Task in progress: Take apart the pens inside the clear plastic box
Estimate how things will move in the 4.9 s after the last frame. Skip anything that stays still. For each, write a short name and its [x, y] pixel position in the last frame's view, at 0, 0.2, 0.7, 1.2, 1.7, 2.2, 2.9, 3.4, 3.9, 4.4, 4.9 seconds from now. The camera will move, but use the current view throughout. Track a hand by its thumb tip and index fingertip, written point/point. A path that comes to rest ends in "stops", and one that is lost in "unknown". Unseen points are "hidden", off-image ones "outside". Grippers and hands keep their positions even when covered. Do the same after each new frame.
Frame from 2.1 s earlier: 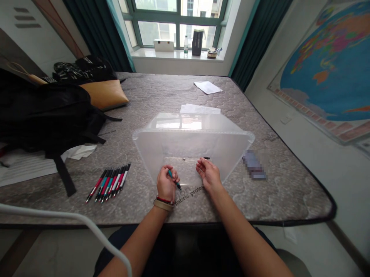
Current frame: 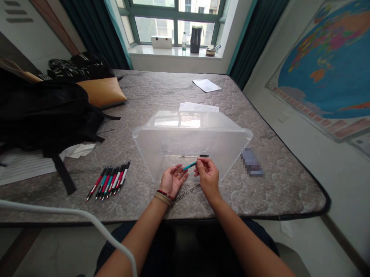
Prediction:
teal pen: [190, 165] [193, 159] [187, 172] [185, 169] [181, 169] [180, 169] [180, 164] [177, 166] stops
left hand: [177, 169]/[180, 166] [178, 170]/[179, 164] [184, 164]/[189, 173] [185, 165]/[185, 169] [176, 161]/[177, 162] [173, 160]/[176, 162] [184, 163]/[187, 166] [181, 162]/[178, 172] [182, 162]/[180, 170] stops
right hand: [199, 162]/[198, 161] [201, 161]/[200, 160] [192, 167]/[191, 163] [191, 167]/[191, 167] [190, 168]/[186, 177] [188, 168]/[183, 178] [190, 166]/[189, 176] [186, 171]/[185, 179] [192, 165]/[186, 177] [194, 165]/[185, 176] [187, 171]/[186, 172]

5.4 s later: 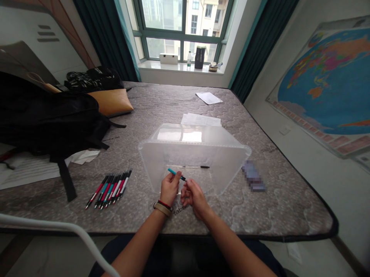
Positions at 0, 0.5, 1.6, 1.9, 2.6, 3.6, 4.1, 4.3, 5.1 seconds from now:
teal pen: [176, 174] [175, 175] [187, 182] [189, 186] [195, 168] stops
left hand: [181, 172]/[181, 179] [179, 172]/[177, 181] [191, 178]/[192, 190] [195, 187]/[189, 196] [163, 170]/[172, 171] [174, 170]/[176, 170] [187, 178]/[187, 171] [189, 180]/[190, 173] [214, 197]/[214, 185]
right hand: [188, 180]/[184, 186] [186, 185]/[183, 187] [192, 177]/[190, 187] [191, 178]/[190, 184] [197, 175]/[198, 172] [194, 179]/[193, 179] [190, 194]/[188, 195] [200, 204]/[198, 204] [209, 212]/[206, 213]

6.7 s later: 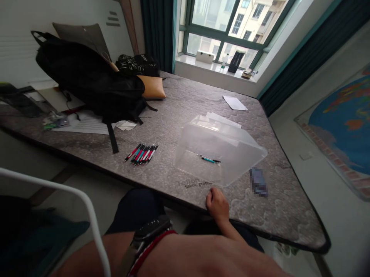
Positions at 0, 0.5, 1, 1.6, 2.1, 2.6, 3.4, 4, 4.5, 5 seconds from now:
white pen with black grip: [153, 153] [153, 153] [153, 153] [153, 153] [153, 153] [177, 177] [202, 188] [195, 184] [198, 170] [200, 171]
right hand: [211, 194]/[210, 191] [212, 195]/[210, 192] [212, 195]/[211, 194] [212, 195]/[211, 195] [212, 195]/[211, 195] [212, 196]/[211, 194] [211, 193]/[212, 198] [202, 185]/[199, 197] [203, 165]/[201, 177] [205, 169]/[204, 176]

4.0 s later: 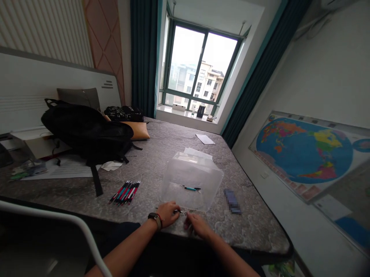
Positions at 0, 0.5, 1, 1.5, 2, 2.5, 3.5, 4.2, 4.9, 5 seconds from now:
white pen with black grip: [181, 212] [182, 199] [184, 199] [184, 200] [184, 200] [184, 200] [179, 195] [183, 193] stops
left hand: [179, 214]/[180, 213] [184, 199]/[185, 199] [187, 197]/[185, 197] [186, 201]/[185, 200] [187, 199]/[186, 201] [187, 201]/[185, 200] [183, 193]/[185, 194] [186, 193]/[188, 195] [186, 197]/[187, 196] [187, 196]/[189, 193]
right hand: [187, 211]/[185, 225] [185, 193]/[185, 205] [188, 195]/[188, 203] [188, 195]/[187, 206] [189, 194]/[188, 205] [188, 196]/[188, 203] [191, 199]/[190, 199] [191, 194]/[190, 197] stops

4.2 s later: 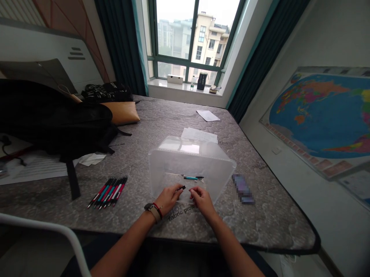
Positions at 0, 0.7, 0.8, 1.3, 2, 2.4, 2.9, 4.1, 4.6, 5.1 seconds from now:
white pen with black grip: [180, 189] [183, 193] [184, 191] [179, 185] [186, 195] [186, 195] [186, 195] [184, 196] stops
left hand: [183, 190]/[186, 191] [184, 196]/[185, 193] [184, 194]/[187, 189] [178, 183]/[174, 183] [186, 197]/[188, 197] [186, 200]/[188, 194] [186, 197]/[186, 195] [187, 199]/[184, 193] [185, 195]/[182, 200] [184, 200]/[182, 196]
right hand: [191, 190]/[190, 193] [190, 191]/[190, 193] [192, 189]/[191, 191] [191, 188]/[187, 197] [189, 189]/[190, 205] [190, 189]/[189, 203] [191, 188]/[191, 202] [189, 190]/[188, 200] stops

